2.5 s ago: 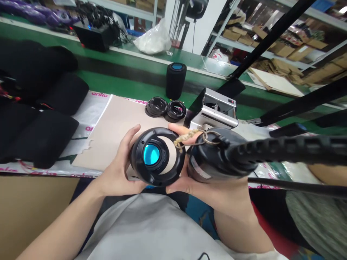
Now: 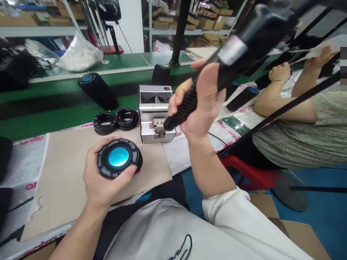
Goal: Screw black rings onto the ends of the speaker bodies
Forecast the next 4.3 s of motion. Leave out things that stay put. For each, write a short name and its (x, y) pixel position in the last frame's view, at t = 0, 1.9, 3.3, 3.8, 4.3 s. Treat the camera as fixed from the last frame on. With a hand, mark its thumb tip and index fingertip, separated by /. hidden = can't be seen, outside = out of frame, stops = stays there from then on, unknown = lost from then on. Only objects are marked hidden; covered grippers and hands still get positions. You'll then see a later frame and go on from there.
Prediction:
black cylindrical speaker body: (120, 158) (122, 156) (121, 161) (134, 170) (122, 156)
left hand: (137, 163)/(112, 138) (133, 159)/(113, 139) (138, 172)/(114, 140) (126, 164)/(118, 167) (135, 168)/(111, 137)

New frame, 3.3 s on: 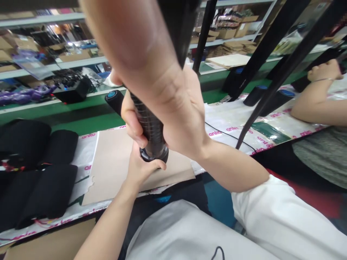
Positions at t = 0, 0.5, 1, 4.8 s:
black electric screwdriver: (155, 94) (186, 79) (222, 62) hidden
black cylindrical speaker body: (153, 153) (160, 165) (152, 149) (128, 104)
left hand: (170, 160)/(149, 136) (156, 157)/(150, 159) (167, 157)/(147, 133) (127, 90)/(119, 86)

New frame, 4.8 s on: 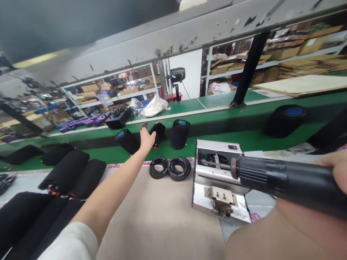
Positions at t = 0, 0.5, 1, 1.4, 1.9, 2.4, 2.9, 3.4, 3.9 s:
black electric screwdriver: hidden hidden (263, 168) (184, 152) (150, 159) (156, 213) (170, 248) outside (177, 252)
black cylindrical speaker body: (128, 141) (126, 143) (120, 203) (115, 224) (114, 232) (114, 244) outside (123, 258) (120, 259)
black plastic ring: (159, 167) (159, 167) (159, 167) (159, 167) (154, 176) (145, 190) (154, 215) (164, 223) (159, 221)
left hand: (154, 128)/(148, 124) (130, 137)/(112, 134) (130, 203)/(113, 179) (136, 220)/(112, 186) (138, 240)/(114, 193) outside/(118, 197) outside/(131, 207) outside/(123, 216) outside/(112, 229)

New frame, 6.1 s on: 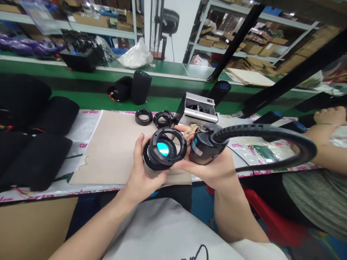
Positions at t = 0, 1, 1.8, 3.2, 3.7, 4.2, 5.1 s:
black electric screwdriver: hidden (186, 158) (183, 154) (238, 99) (233, 96) (223, 88) (240, 98)
left hand: (167, 168)/(141, 134) (170, 169)/(151, 136) (165, 170)/(155, 133) (169, 164)/(157, 133) (173, 161)/(158, 133) (174, 161)/(158, 133) (172, 163)/(156, 133)

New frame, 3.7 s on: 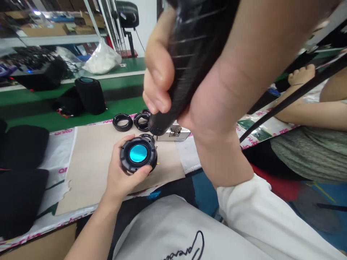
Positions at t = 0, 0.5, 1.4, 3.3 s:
black electric screwdriver: (178, 82) (134, 81) (194, 82) (204, 50)

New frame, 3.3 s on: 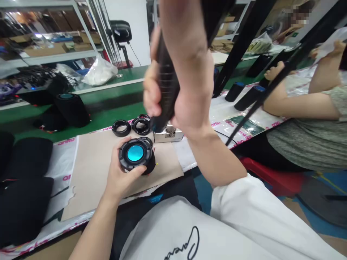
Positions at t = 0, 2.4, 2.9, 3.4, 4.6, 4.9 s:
black electric screwdriver: (173, 65) hidden hidden (200, 131) (193, 150) (187, 143)
black cylindrical speaker body: (138, 155) (136, 155) (140, 158) (84, 121) (95, 111) (95, 111)
black plastic ring: (136, 154) (136, 154) (141, 155) (78, 101) hidden hidden
black cylindrical speaker body: (73, 110) (73, 110) (73, 110) (73, 110) (67, 140) (65, 148)
left hand: (146, 164)/(129, 140) (148, 165)/(128, 139) (156, 175)/(135, 144) (98, 125)/(84, 122) unknown

